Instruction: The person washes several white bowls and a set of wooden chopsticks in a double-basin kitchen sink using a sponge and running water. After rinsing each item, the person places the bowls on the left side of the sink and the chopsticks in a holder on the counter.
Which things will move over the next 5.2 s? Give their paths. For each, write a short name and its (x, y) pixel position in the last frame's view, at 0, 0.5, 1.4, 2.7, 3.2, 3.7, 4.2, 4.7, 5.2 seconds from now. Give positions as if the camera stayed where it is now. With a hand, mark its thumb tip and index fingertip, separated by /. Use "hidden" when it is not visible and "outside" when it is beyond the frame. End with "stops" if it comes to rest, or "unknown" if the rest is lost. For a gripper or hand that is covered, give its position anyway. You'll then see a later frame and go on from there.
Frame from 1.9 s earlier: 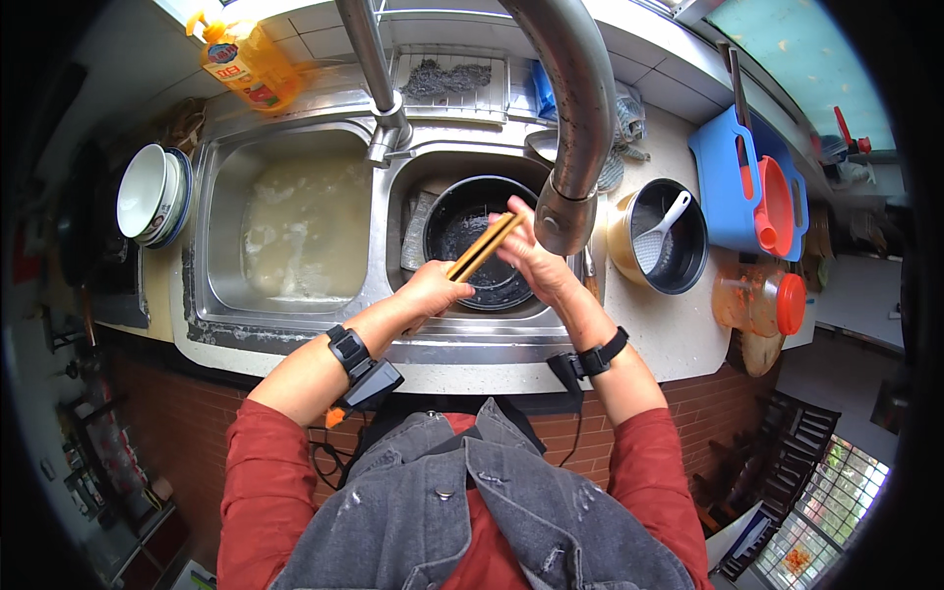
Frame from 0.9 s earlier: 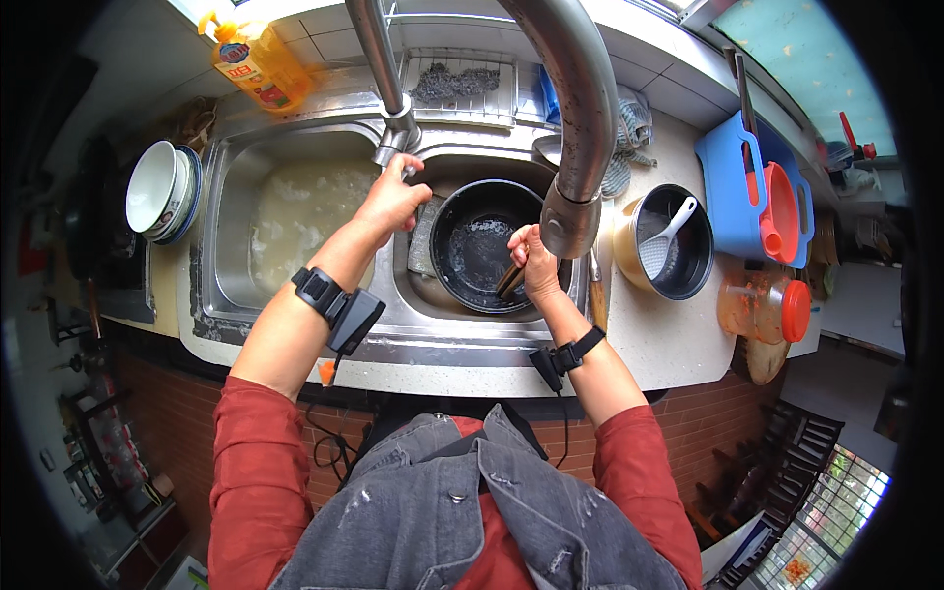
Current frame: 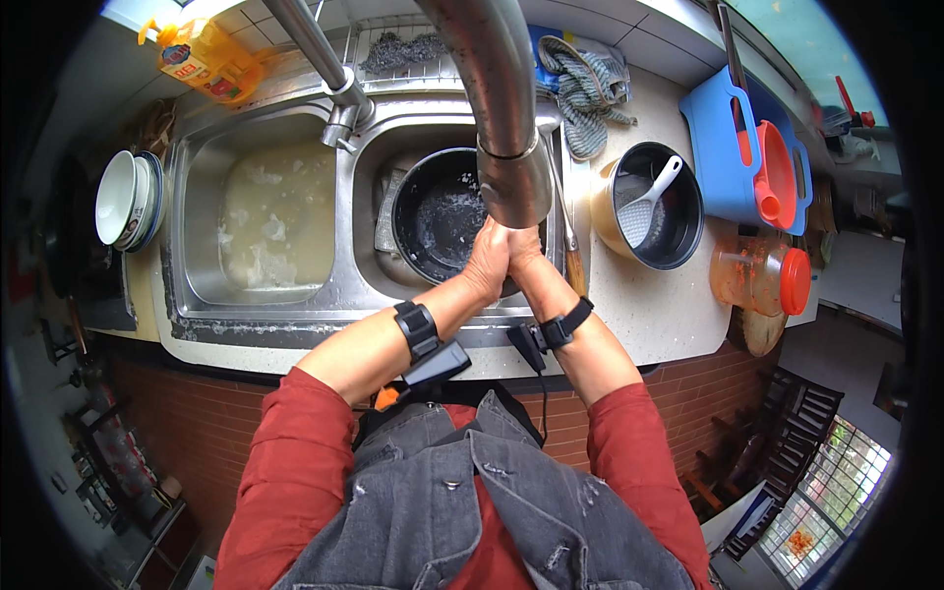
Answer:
bundle of wooden chopsticks: hidden hidden (464, 238) (484, 235) hidden hidden hidden hidden (478, 216)
left hand: (499, 194)/(513, 188) (515, 204)/(514, 180) (526, 219)/(523, 202) (475, 176)/(485, 178) (520, 216)/(524, 207) (516, 206)/(513, 189) (536, 221)/(528, 194) (520, 187)/(504, 192) (417, 201)/(425, 202)
right hand: (487, 205)/(480, 184) (508, 221)/(493, 205) (550, 202)/(509, 189) (488, 200)/(496, 194) (513, 195)/(506, 172) (515, 214)/(496, 200) (556, 199)/(519, 179) (565, 205)/(516, 187) (525, 169)/(492, 165)

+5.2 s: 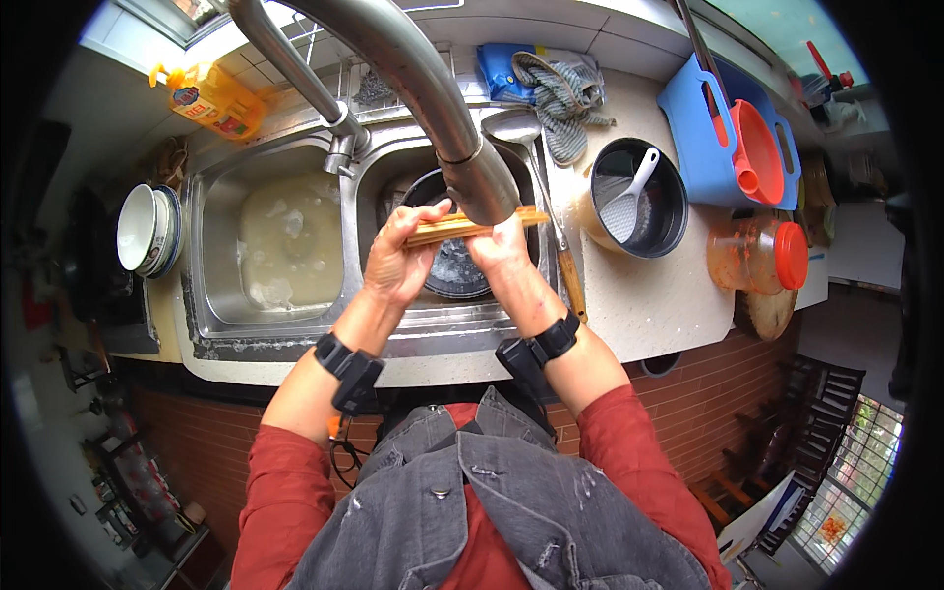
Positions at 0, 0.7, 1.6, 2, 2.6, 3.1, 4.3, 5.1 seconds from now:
bundle of wooden chopsticks: (469, 226) (481, 243) (471, 253) (470, 272) (493, 239) (497, 247) (479, 201) (471, 186)
left hand: (410, 215)/(418, 216) (435, 292)/(436, 275) (420, 299)/(419, 292) (459, 300)/(464, 292) (491, 191)/(502, 201) (459, 166)/(471, 174) (498, 190)/(516, 196) (454, 193)/(508, 195)
right hand: (511, 179)/(480, 179) (529, 169)/(522, 189) (541, 187)/(521, 189) (510, 200)/(506, 217) (486, 247)/(485, 253) (501, 264)/(508, 229) (521, 244)/(500, 260) (479, 210)/(485, 206)

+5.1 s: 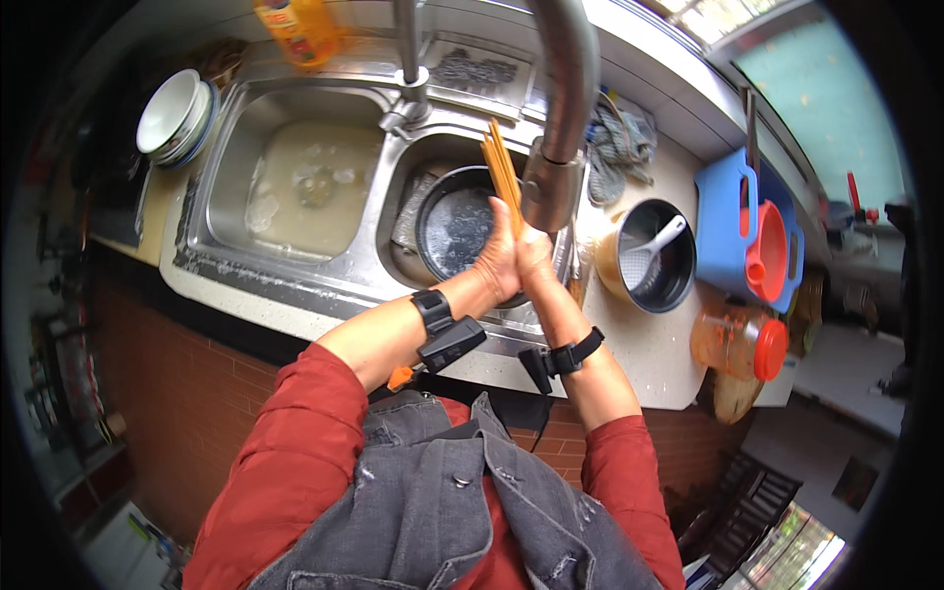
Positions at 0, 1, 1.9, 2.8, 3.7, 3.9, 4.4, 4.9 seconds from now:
bundle of wooden chopsticks: (509, 192) (477, 191) (487, 208) (492, 202) (493, 252) (484, 194) (458, 176) (414, 127)
curved steel faucet spout: (571, 62) (571, 62) (571, 62) (571, 62) (571, 62) (571, 62) (531, 72) (529, 63)
left hand: (494, 192)/(541, 212) (503, 189)/(509, 197) (511, 225)/(514, 237) (535, 224)/(534, 235) (490, 163)/(484, 161) (499, 195)/(503, 196) (485, 177)/(481, 181) (434, 138)/(426, 140)
right hand: (507, 217)/(510, 215) (500, 244)/(492, 223) (589, 216)/(579, 180) (499, 275)/(504, 255) (496, 307)/(497, 294) (486, 270)/(491, 264) (511, 251)/(545, 198) (496, 252)/(525, 181)

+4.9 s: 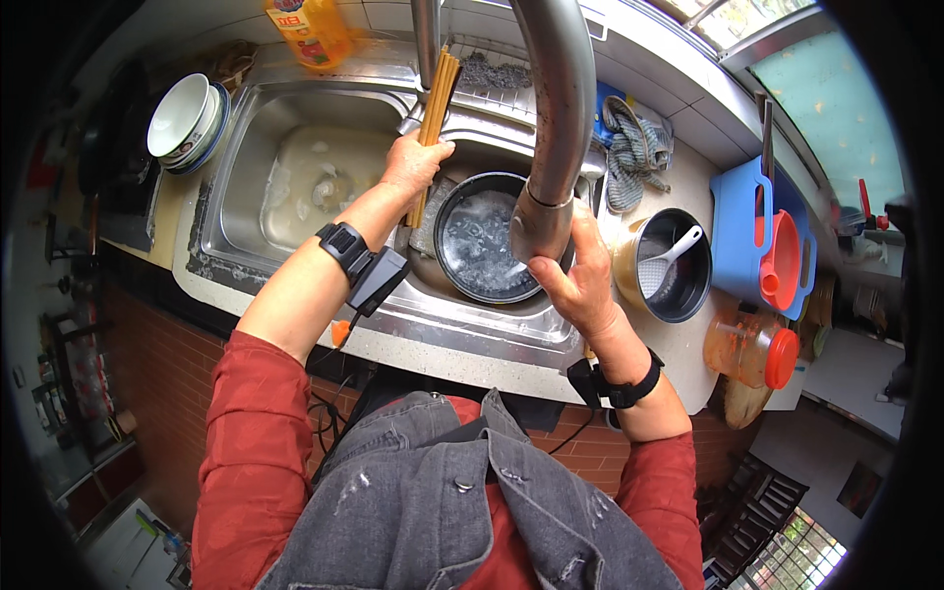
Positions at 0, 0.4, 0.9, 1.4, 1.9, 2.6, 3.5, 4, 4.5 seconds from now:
bundle of wooden chopsticks: (432, 133) (440, 141) (291, 174) (277, 157) (290, 145) (286, 152) (288, 157) (287, 155) (281, 197)
curved steel faucet spout: (562, 81) (553, 79) (250, 61) (233, 41) stops
left hand: (453, 145)/(445, 147) (461, 151)/(460, 152) (301, 183)/(306, 190) (290, 138)/(289, 156) (268, 145)/(316, 144) (278, 150)/(312, 148) (303, 124)/(303, 139) (300, 155)/(311, 157) (278, 112)/(282, 125)
right hand: (520, 268)/(549, 195) (503, 267)/(542, 192) (271, 252)/(304, 170) (450, 144)/(459, 140) (284, 164)/(316, 152) (286, 154)/(305, 160) (305, 184)/(313, 174) (299, 211)/(310, 206) (281, 248)/(289, 239)

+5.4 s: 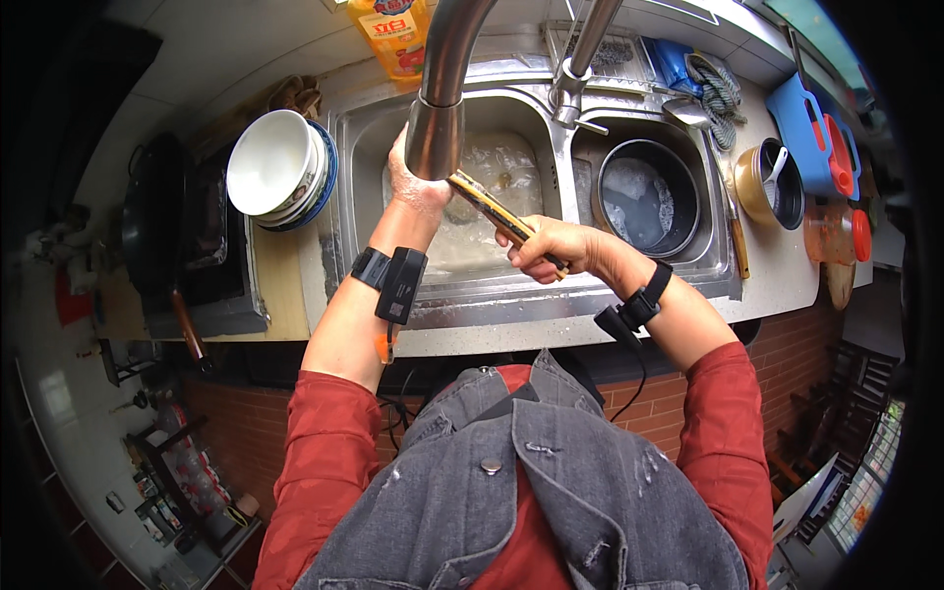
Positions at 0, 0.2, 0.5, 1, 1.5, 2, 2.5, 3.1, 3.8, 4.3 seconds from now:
bundle of wooden chopsticks: (494, 211) (485, 213) (444, 185) (414, 149) (446, 203) (444, 216) (455, 211) (458, 201) (468, 170) (419, 171)
left hand: (407, 119)/(425, 133) (434, 134)/(439, 149) (467, 169)/(468, 183) (436, 135)/(430, 157) (434, 210)/(441, 229) (422, 211)/(431, 217) (463, 202)/(458, 217) (452, 186)/(473, 198) (430, 160)/(462, 162) (428, 159)/(453, 158)
right hand: (516, 263)/(506, 244) (495, 257)/(489, 241) (468, 230)/(478, 212) (474, 190)/(477, 170) (472, 121)/(469, 121) (400, 213)/(408, 215) (436, 176)/(443, 180) (455, 140)/(459, 157) (438, 163)/(441, 165) (426, 170)/(444, 155)

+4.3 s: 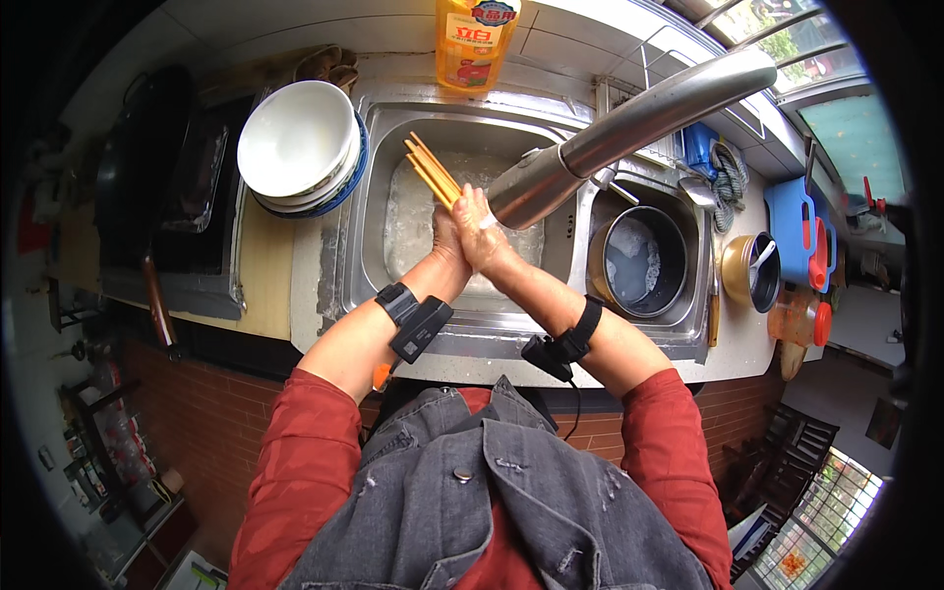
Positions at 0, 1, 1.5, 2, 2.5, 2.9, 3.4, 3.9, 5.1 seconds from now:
bundle of wooden chopsticks: (447, 189) (482, 189) (475, 196) (473, 194) (428, 191) (460, 177) (470, 197) (508, 236) (466, 199)
left hand: (461, 180)/(484, 185) (455, 170)/(511, 171) (436, 170)/(508, 174) (476, 177)/(504, 178) (430, 155)/(440, 180) (481, 177)/(498, 176) (501, 211)/(506, 209) (480, 142)/(499, 148) (471, 162)/(478, 177)
right hand: (459, 192)/(474, 178) (478, 185)/(479, 177) (466, 197)/(476, 188) (465, 193)/(471, 194) (496, 224)/(483, 216) (526, 212)/(505, 214) (489, 263)/(497, 225) (525, 305)/(522, 289) (523, 213)/(481, 235)

